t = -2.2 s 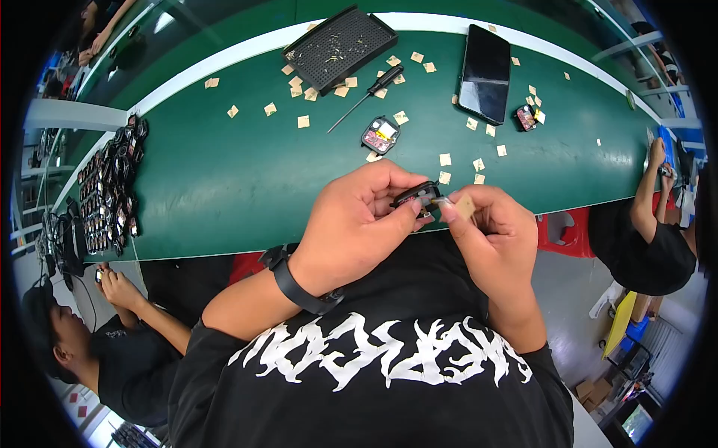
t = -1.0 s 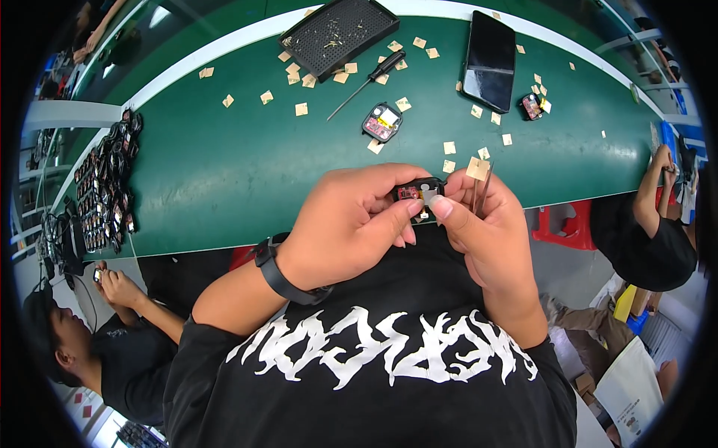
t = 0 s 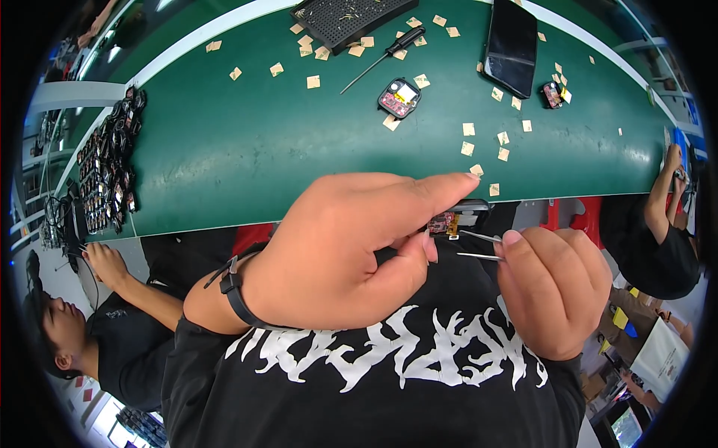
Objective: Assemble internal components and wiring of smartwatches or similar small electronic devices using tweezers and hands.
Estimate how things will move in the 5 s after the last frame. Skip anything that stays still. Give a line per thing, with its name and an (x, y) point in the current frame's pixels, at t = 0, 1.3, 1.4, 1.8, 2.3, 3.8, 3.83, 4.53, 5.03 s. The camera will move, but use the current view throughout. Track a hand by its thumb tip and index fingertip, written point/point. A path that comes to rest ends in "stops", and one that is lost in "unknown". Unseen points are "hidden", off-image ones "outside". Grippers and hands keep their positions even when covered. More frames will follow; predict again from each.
open black smartwatch case: (458, 216) (435, 199) (433, 199) (438, 212) (439, 221) (435, 213) (433, 212) (426, 218) (377, 193)
metal tweezers: (482, 246) (466, 243) (469, 251) (450, 247) (444, 249) (445, 243) (449, 244) (440, 249) (493, 218)
left hand: (401, 234)/(466, 184) (418, 215)/(442, 184) (414, 211)/(435, 185) (401, 224)/(437, 190) (389, 232)/(446, 192) (402, 234)/(442, 196) (406, 235)/(441, 195) (385, 229)/(427, 192) (360, 209)/(378, 162)
right hand: (509, 245)/(518, 234) (501, 250)/(504, 234) (500, 253)/(505, 234) (484, 254)/(488, 233) (482, 259)/(481, 241) (480, 263)/(479, 242) (483, 263)/(482, 242) (476, 256)/(477, 236) (510, 230)/(520, 211)

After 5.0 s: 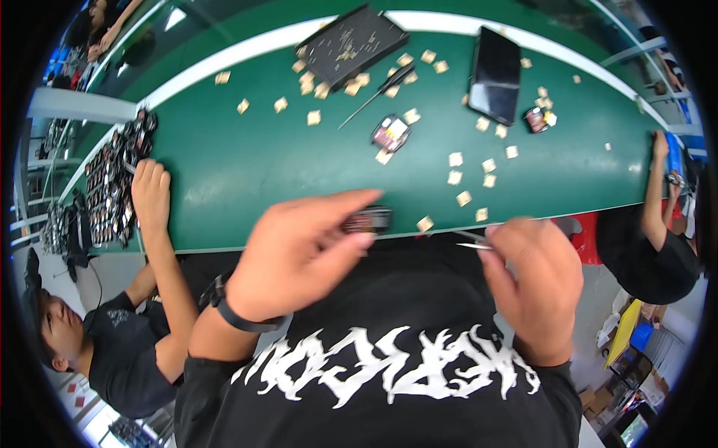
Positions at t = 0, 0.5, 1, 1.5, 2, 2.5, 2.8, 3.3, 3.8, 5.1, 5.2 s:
open black smartwatch case: (367, 221) (213, 168) (196, 153) hidden hidden hidden hidden hidden hidden hidden hidden
open black smartwatch case: (534, 119) (539, 122) (454, 176) (428, 199) (417, 203) (428, 212) (423, 211) (432, 208) (436, 214) (438, 229) (437, 230)
metal tweezers: (476, 241) hidden hidden hidden (462, 262) (468, 264) (462, 233) (468, 241) (480, 237) (490, 222) (490, 223)
tan adhesive backing square: hidden hidden hidden (436, 203) (436, 208) (437, 214) (445, 222) (457, 233) (470, 222) (489, 198) (488, 197)
left hand: (355, 236)/(371, 193) (205, 162)/(203, 163) (396, 196)/(395, 142) (422, 211)/(425, 190) (409, 212)/(407, 197) (420, 219)/(424, 208) (418, 214)/(418, 209) (431, 213)/(438, 197) (437, 222)/(442, 209) (430, 246)/(449, 224) (430, 246)/(450, 223)
right hand: (493, 251)/(499, 233) (533, 137)/(549, 109) (442, 215)/(466, 151) (455, 236)/(446, 220) (450, 240)/(451, 239) (452, 242)/(464, 243) (456, 247)/(466, 240) (446, 247)/(455, 223) (456, 235)/(463, 221) (450, 228)/(459, 219) (448, 228)/(457, 219)

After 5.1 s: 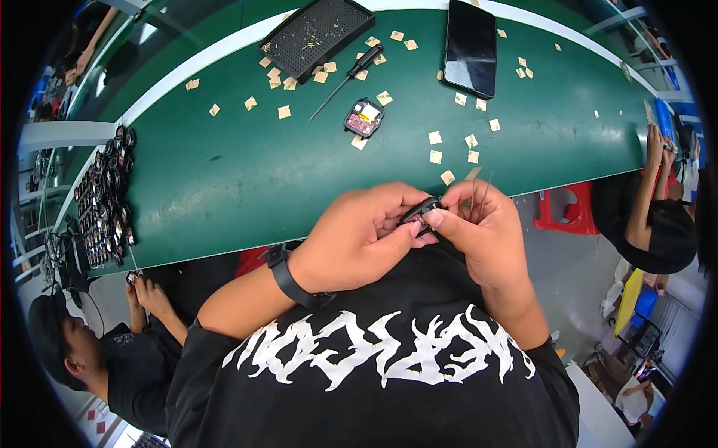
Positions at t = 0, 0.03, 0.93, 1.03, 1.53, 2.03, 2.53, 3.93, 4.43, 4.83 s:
open black smartwatch case: (421, 212) (420, 212) (415, 218) (412, 219) (389, 214) (407, 230) (409, 233) (401, 239) stops
metal tweezers: (477, 199) (476, 200) (461, 262) (461, 259) (458, 237) (426, 251) (426, 259) (414, 263) stops
tan adhesive backing square: (472, 174) (471, 173) (411, 224) (408, 222) (322, 148) stops
left hand: (415, 230)/(433, 205) (415, 230)/(434, 204) (398, 241)/(428, 194) (401, 237)/(427, 194) (366, 204)/(405, 185) (380, 239)/(418, 198) (386, 241)/(417, 203) (380, 242)/(417, 207) unknown
right hand: (434, 209)/(444, 199) (432, 210)/(441, 199) (480, 264)/(481, 247) (482, 256)/(482, 240) (467, 243)/(476, 222) (465, 257)/(458, 236) (459, 263)/(456, 245) (446, 266)/(441, 251) stops

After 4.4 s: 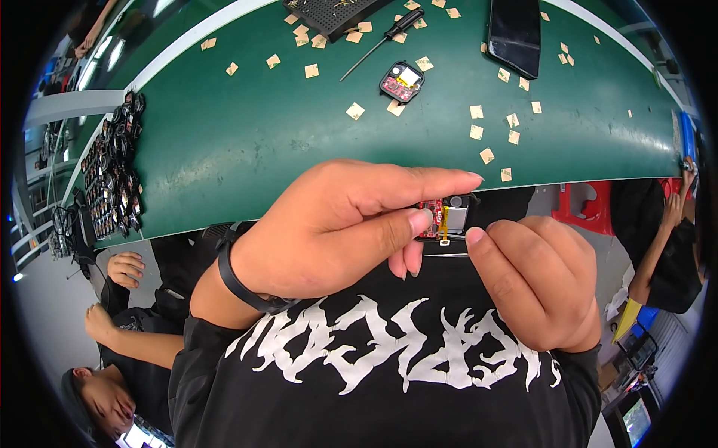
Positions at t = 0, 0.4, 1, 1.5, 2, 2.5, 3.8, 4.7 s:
right hand: (488, 251)/(488, 234) (484, 250)/(482, 233) (481, 250)/(479, 229) (486, 260)/(479, 233) (488, 263)/(484, 240) (487, 267)/(485, 238) (485, 259)/(488, 233) (479, 263)/(481, 238)

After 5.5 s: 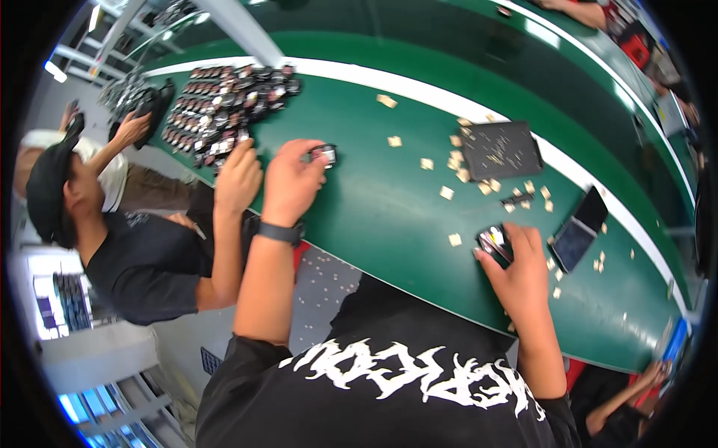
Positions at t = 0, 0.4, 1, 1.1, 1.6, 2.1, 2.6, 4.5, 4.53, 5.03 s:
open black smartwatch case: (323, 156) (321, 150) (319, 142) stops
open black smartwatch case: (495, 244) (498, 249) (482, 301) (482, 307) (481, 315) (487, 317) (492, 308) (477, 317) (477, 317) (469, 321)
metal tweezers: hidden hidden (486, 323) (487, 326) (495, 328) (522, 310) (528, 304) (482, 335) stops
left hand: (325, 159)/(322, 148) (353, 149)/(337, 130) (480, 280)/(495, 278) (480, 283)/(496, 281) (478, 293)/(495, 277) (483, 301)/(493, 280) (472, 317)/(500, 275) (457, 336)/(496, 299) (457, 335)/(495, 300) (450, 335)/(483, 308)
right hand: (485, 257)/(510, 226) (490, 264)/(507, 234) (478, 316)/(492, 289) (477, 318)/(489, 293) (471, 331)/(495, 297) (496, 306)/(486, 304) (508, 305)/(496, 299) (484, 342)/(495, 330) (484, 342)/(495, 330) (478, 346)/(490, 334)

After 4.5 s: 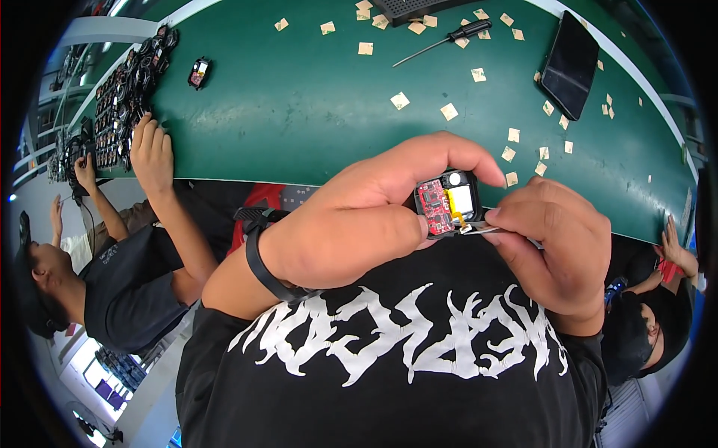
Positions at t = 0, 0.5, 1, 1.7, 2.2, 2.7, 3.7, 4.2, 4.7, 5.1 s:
open black smartwatch case: (450, 203) (435, 210) (426, 213) (417, 221) (425, 243) (426, 241) (408, 239) (393, 227) (384, 225) (383, 219)
metal tweezers: (482, 228) (478, 233) (463, 233) (456, 251) (455, 270) (462, 269) (448, 270) (427, 258) (421, 259) (413, 256)
left hand: (432, 243)/(486, 167) (420, 244)/(470, 186) (401, 241)/(460, 191) (396, 243)/(454, 202) (412, 285)/(464, 210) (423, 280)/(464, 208) (405, 286)/(446, 207) (372, 273)/(435, 197) (349, 259)/(428, 207) (352, 254)/(424, 203)
right hand: (490, 238)/(499, 217) (482, 245)/(493, 225) (472, 242)/(484, 232) (486, 242)/(487, 231) (486, 270)/(489, 247) (477, 269)/(478, 255) (468, 275)/(467, 259) (455, 263)/(456, 252) (455, 264)/(457, 244) (452, 265)/(449, 235)

